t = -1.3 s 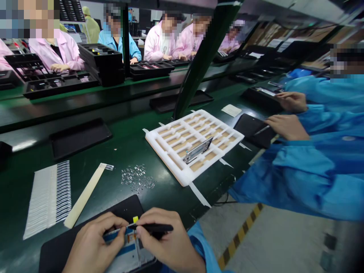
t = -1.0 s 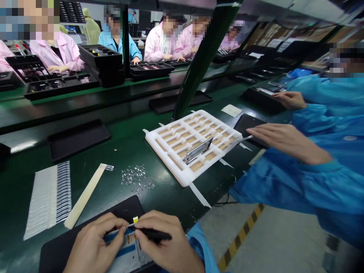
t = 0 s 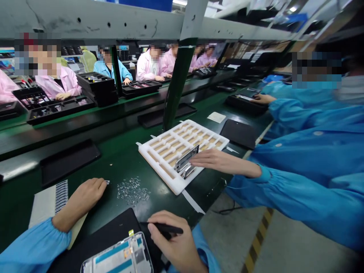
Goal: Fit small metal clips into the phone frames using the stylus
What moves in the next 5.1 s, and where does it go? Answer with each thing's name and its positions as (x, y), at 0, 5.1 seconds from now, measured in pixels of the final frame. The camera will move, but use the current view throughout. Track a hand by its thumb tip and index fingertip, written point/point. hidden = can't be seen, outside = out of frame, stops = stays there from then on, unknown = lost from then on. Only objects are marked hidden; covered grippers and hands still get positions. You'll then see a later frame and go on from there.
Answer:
black stylus: (164, 227) (152, 206)
right hand: (151, 224)/(146, 226) (141, 206)/(140, 204)

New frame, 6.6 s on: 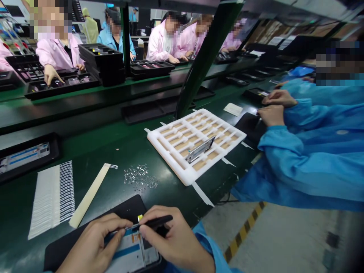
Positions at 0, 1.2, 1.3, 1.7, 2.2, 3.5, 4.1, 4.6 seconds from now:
black stylus: (155, 221) (158, 231) (157, 233) (158, 241) (153, 234) (190, 212) (161, 233) (159, 251)
thin small metal clip strip: hidden hidden hidden hidden hidden (102, 171) (126, 219) (132, 234)
left hand: (128, 227)/(137, 226) (131, 226)/(134, 225) (130, 227)/(133, 228) (130, 225)/(135, 224) (117, 216)/(119, 207) (103, 175)/(99, 172) (122, 215)/(121, 219) (132, 229)/(131, 240)
right hand: (142, 227)/(137, 229) (143, 231)/(136, 228) (142, 233)/(135, 229) (142, 236)/(134, 234) (141, 230)/(134, 232) (181, 204)/(166, 210) (141, 224)/(136, 228) (138, 231)/(130, 231)

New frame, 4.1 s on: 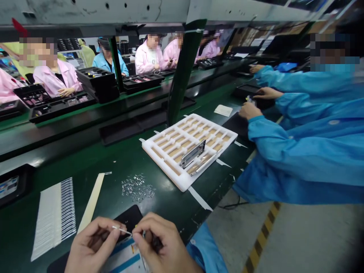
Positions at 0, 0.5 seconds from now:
black stylus: (156, 242) (154, 261)
thin small metal clip strip: (122, 231) (129, 245)
left hand: (119, 227)/(119, 231) (128, 241)/(130, 252)
right hand: (136, 234)/(132, 239) (134, 242)/(126, 243)

